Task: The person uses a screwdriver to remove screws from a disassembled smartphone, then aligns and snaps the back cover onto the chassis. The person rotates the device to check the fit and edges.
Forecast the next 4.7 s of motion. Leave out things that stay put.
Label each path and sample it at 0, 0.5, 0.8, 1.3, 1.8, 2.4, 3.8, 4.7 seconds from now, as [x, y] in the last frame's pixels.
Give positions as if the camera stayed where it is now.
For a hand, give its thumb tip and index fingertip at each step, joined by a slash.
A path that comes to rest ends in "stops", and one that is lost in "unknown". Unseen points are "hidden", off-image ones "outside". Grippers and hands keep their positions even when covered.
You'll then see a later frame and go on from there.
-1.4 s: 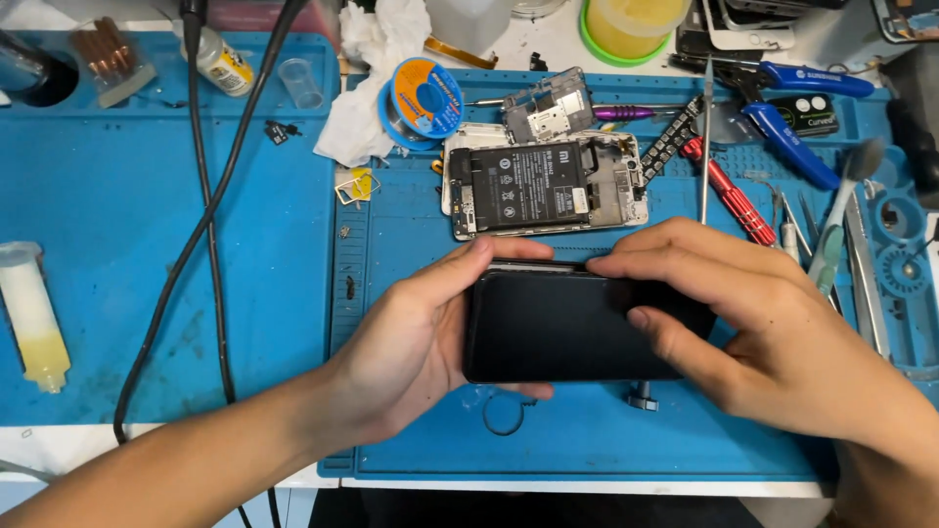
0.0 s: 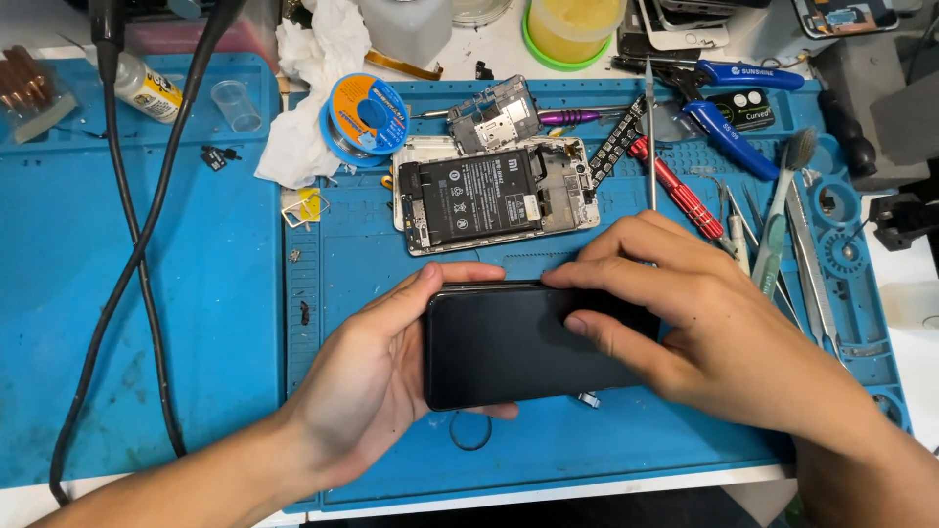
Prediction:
black smartphone with dark blue back cover: [540, 345] [529, 326] [526, 322] [527, 321] [530, 334] [553, 367] [508, 296] [518, 270]
left hand: [434, 267]/[505, 279] [411, 254]/[486, 258] [407, 248]/[484, 254] [406, 242]/[489, 255] [448, 289]/[484, 275] [481, 360]/[474, 355] [443, 329]/[470, 295] [475, 330]/[496, 268]
right hand: [576, 323]/[545, 282] [625, 253]/[584, 233] [641, 250]/[598, 246] [639, 257]/[601, 243] [637, 264]/[606, 261] [619, 253]/[593, 259] [605, 277]/[575, 223] [578, 299]/[587, 309]

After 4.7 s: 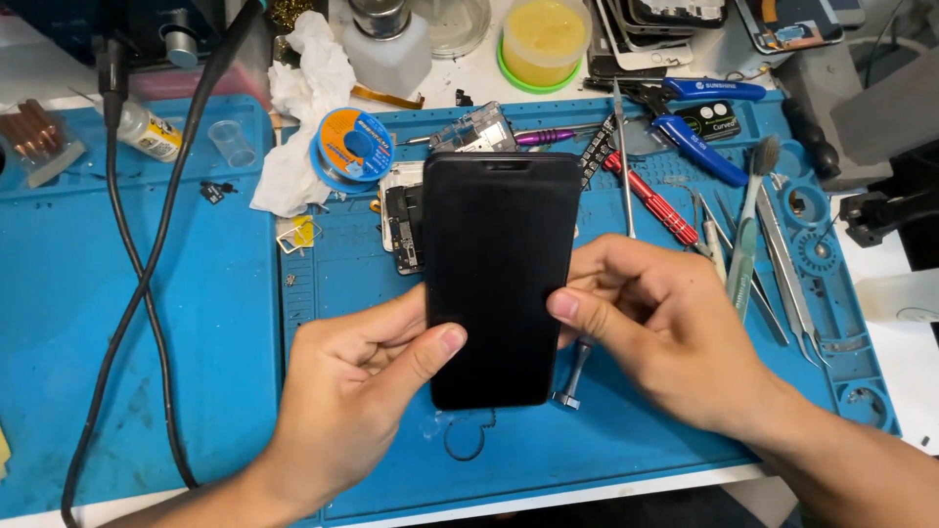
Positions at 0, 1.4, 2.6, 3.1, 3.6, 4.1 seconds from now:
black smartphone with dark blue back cover: [497, 279] [491, 279] [486, 243] [467, 235] [513, 282] [494, 326]
left hand: [458, 336]/[477, 279] [395, 309]/[410, 287] [386, 265]/[390, 222] [410, 281]/[400, 206] [426, 398]/[401, 196] [417, 318]/[434, 294]
right hand: [555, 304]/[564, 312] [592, 277]/[575, 216] [600, 255]/[577, 204] [545, 293]/[556, 196] [639, 280]/[598, 264] [568, 310]/[552, 266]

